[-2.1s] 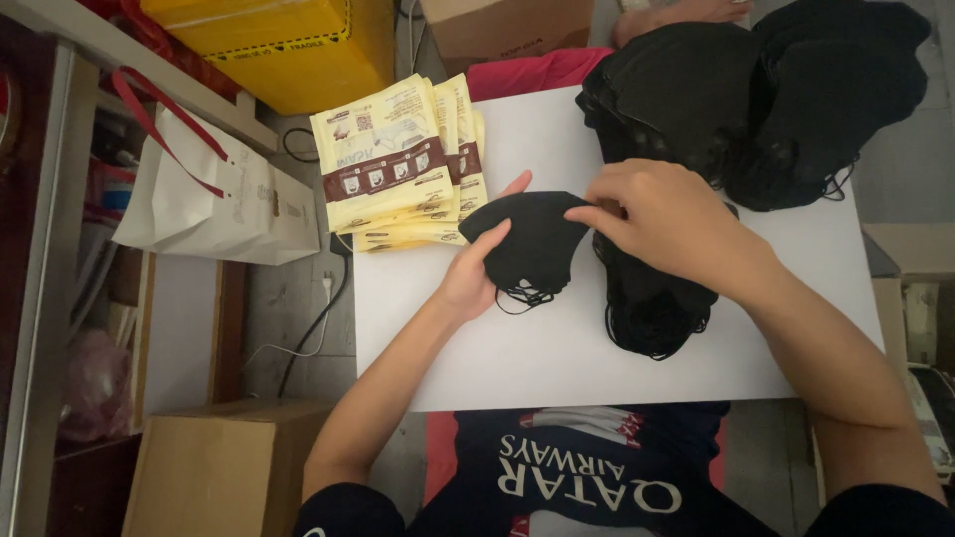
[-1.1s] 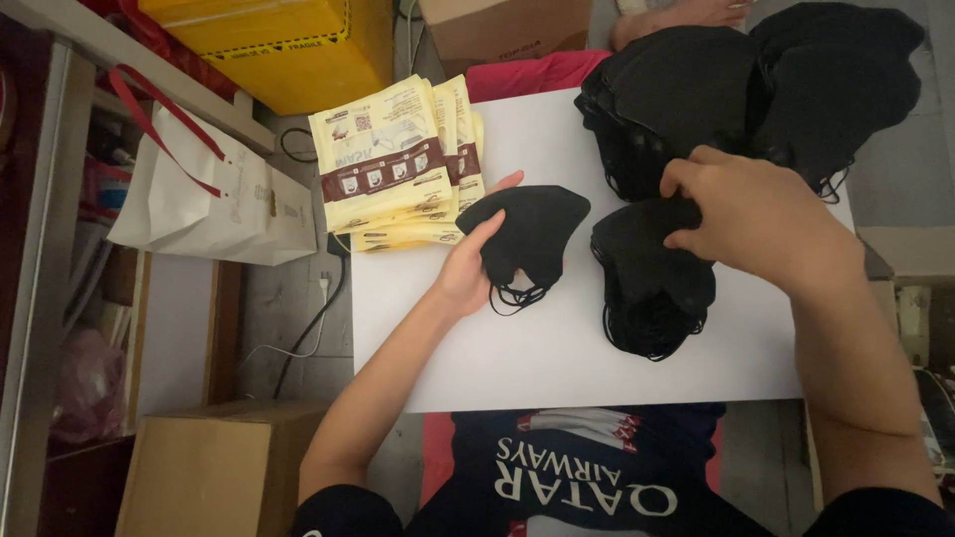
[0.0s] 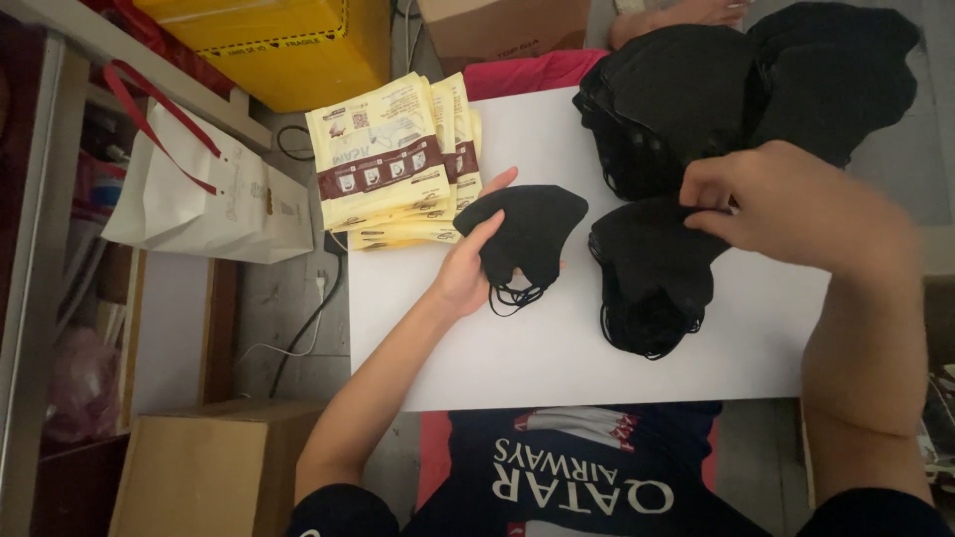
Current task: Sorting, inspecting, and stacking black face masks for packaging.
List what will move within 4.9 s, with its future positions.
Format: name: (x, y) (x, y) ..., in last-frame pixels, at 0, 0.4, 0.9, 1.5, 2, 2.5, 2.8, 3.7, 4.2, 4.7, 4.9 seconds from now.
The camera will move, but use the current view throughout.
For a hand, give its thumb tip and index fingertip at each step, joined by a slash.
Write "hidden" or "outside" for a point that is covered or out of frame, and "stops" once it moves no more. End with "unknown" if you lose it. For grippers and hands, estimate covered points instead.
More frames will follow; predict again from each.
black face mask: (657, 248) (662, 245) (577, 306) (523, 243) hidden hidden hidden hidden hidden hidden hidden
left hand: (502, 215)/(517, 173) (502, 213)/(522, 182) (499, 215)/(519, 185) (435, 204)/(522, 189) (500, 215)/(518, 190) (499, 219)/(509, 187) (496, 217)/(508, 189) (507, 220)/(515, 186) stops
right hand: (705, 225)/(700, 209) (698, 203)/(701, 209) (606, 265)/(580, 256) (561, 215)/(577, 221) (581, 195)/(604, 209) (586, 203)/(593, 214) (586, 211)/(595, 215) (588, 216)/(594, 211) (586, 222)/(599, 211) (607, 227)/(630, 210) (635, 237)/(651, 209)

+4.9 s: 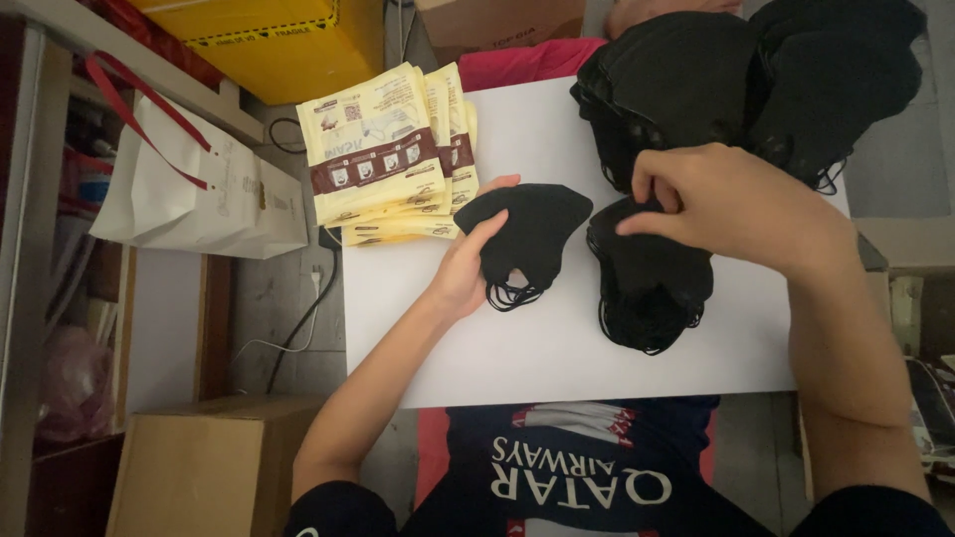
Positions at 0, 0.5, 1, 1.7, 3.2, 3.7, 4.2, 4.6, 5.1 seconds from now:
black face mask: (652, 255) (652, 255) (652, 255) (656, 246) (517, 254) (524, 250) hidden hidden hidden
left hand: (505, 218)/(517, 179) (506, 217)/(520, 176) (505, 217)/(520, 179) (502, 211)/(519, 181) (468, 189)/(524, 183) (424, 205)/(523, 197) (469, 200)/(500, 185) (468, 199)/(496, 177) (474, 200)/(494, 175)
right hand: (634, 232)/(650, 204) (670, 237)/(666, 195) (670, 230)/(660, 190) (679, 213)/(683, 202) (553, 229)/(553, 227) (561, 213)/(557, 204) (566, 208)/(577, 192) (572, 203)/(590, 205) (573, 203)/(589, 215)

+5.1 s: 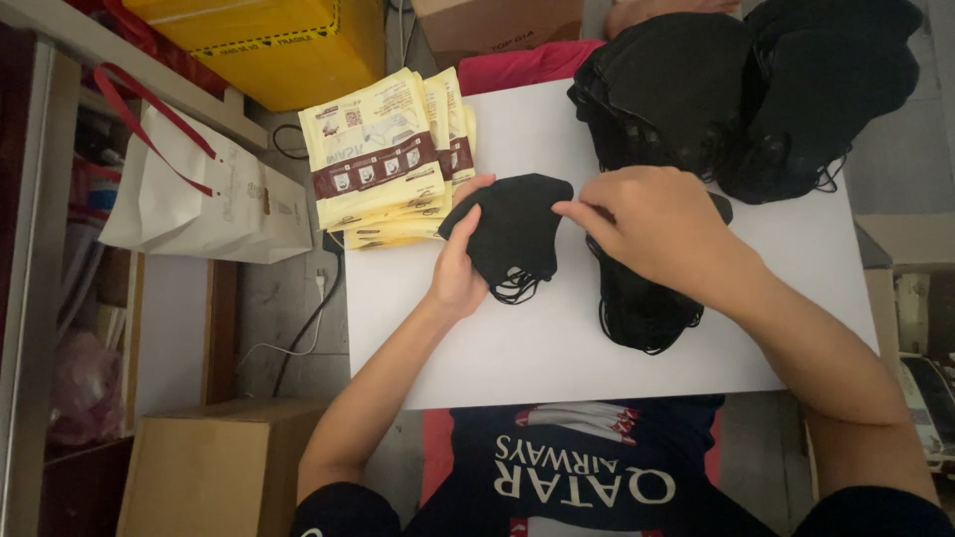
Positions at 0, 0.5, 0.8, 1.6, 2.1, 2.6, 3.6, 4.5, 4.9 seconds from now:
small stack of black face masks: (510, 227) (513, 228) (518, 234) (510, 226) (512, 233) (517, 234) (514, 236) (515, 238) (512, 252)
black face mask: hidden hidden hidden (641, 254) (641, 254) (641, 254) (648, 204) (534, 327) (512, 258)
left hand: (473, 203)/(493, 177) (478, 206)/(496, 179) (490, 211)/(509, 178) (482, 214)/(505, 183) (488, 217)/(509, 183) (488, 211)/(506, 180) (488, 222)/(503, 191) (480, 216)/(500, 194) (452, 216)/(503, 207)
right hand: (570, 204)/(587, 216) (569, 206)/(585, 202) (572, 202)/(583, 201) (638, 215)/(647, 195) (656, 226)/(645, 183) (653, 233)/(646, 185) (668, 154)/(662, 147) (566, 286)/(552, 292) (547, 230)/(559, 230)

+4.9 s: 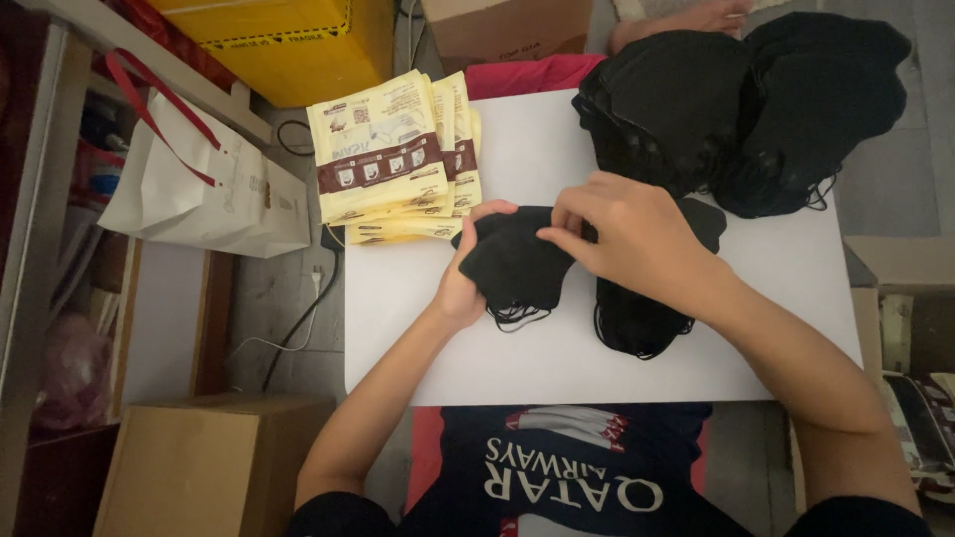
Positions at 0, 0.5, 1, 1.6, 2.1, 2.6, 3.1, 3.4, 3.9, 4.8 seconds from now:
small stack of black face masks: (516, 254) (519, 255) (512, 241) (515, 246) (523, 246) (523, 241) (518, 235) (517, 234) (521, 239) (523, 240)
left hand: (457, 215)/(509, 209) (482, 228)/(514, 207) (473, 215)/(494, 194) (477, 221)/(495, 199) (502, 227)/(512, 184) (501, 225)/(505, 181) (498, 225)/(504, 187) (494, 223)/(503, 186) (499, 226)/(509, 188) (501, 228)/(513, 191)
right hand: (554, 234)/(565, 233) (557, 221)/(568, 223) (564, 203)/(589, 225) (554, 219)/(567, 211) (562, 216)/(572, 220) (572, 219)/(570, 187) (661, 231)/(669, 206) (669, 227)/(667, 199) (662, 228)/(654, 194) (666, 215)/(664, 204)

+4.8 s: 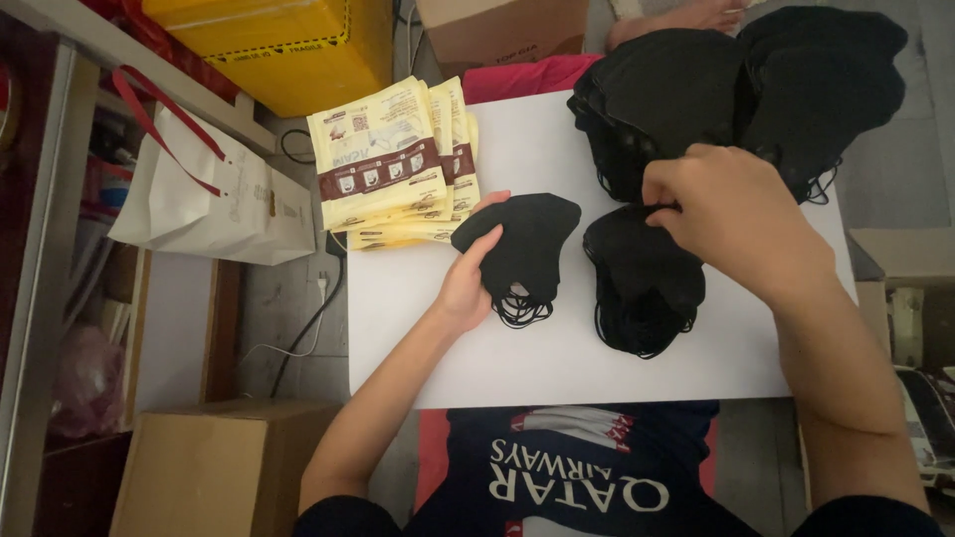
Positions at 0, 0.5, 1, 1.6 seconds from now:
black face mask: (643, 257) (645, 252) (657, 248) (610, 290)
right hand: (661, 215)/(659, 204) (675, 221)/(687, 207) (673, 194)/(662, 191) (655, 240)/(620, 244)

